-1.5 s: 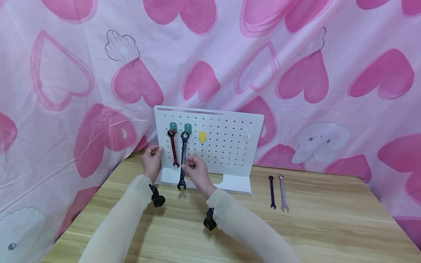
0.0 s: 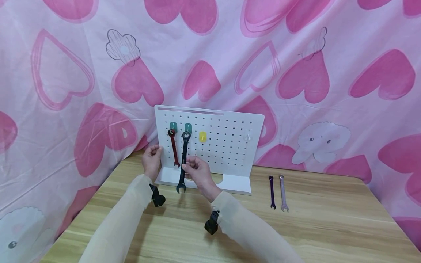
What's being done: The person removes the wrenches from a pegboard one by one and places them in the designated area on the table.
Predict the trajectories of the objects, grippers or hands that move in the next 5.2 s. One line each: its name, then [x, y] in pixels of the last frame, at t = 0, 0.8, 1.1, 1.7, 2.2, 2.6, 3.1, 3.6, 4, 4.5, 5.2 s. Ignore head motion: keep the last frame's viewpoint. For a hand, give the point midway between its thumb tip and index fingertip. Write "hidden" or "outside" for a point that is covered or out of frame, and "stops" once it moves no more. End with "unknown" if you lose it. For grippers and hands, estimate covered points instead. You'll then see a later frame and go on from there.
large black combination wrench: [184, 162] [184, 163] [184, 162] [183, 162] [183, 162] [182, 162] [183, 162] [183, 161] [185, 160] [189, 161] [194, 163]
right hand: [183, 164] [183, 164] [183, 163] [183, 163] [182, 163] [182, 162] [182, 162] [183, 161] [184, 160] [189, 162] [194, 165]

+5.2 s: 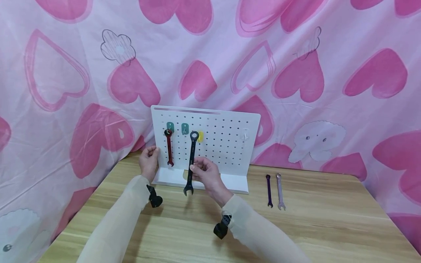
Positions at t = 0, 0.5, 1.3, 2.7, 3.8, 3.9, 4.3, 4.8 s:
large black combination wrench: [191, 163] [197, 164] [207, 167] [229, 173] [243, 175] [243, 175] [249, 177] [260, 179]
right hand: [191, 165] [196, 166] [207, 168] [229, 176] [243, 178] [244, 178] [250, 179] [261, 182]

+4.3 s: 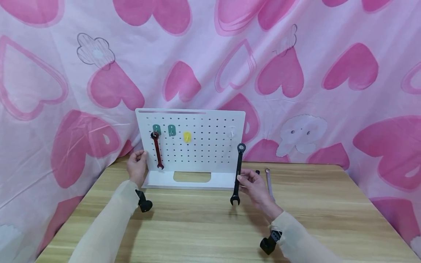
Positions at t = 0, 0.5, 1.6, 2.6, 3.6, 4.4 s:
large black combination wrench: [238, 174] [249, 175] [270, 179] [283, 180] [287, 183] [285, 186]
right hand: [239, 176] [250, 178] [272, 182] [286, 181] [289, 184] [288, 187]

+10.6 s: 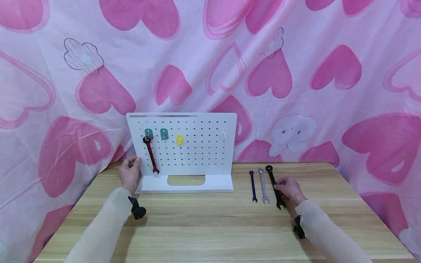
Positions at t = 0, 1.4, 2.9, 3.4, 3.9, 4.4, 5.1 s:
right hand: [278, 189] [278, 189] [277, 190] [278, 190] [281, 190] [263, 184] [232, 182]

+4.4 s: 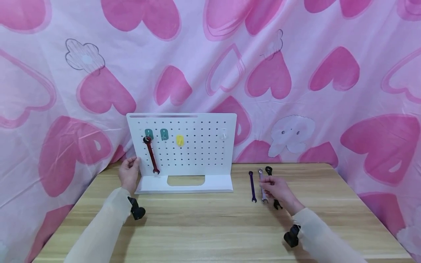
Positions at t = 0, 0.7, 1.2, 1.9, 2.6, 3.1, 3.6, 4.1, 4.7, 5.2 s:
right hand: [262, 185] [232, 182] [215, 179] [197, 175] [189, 174] [184, 172] [180, 170] [177, 169] [173, 167] [169, 165]

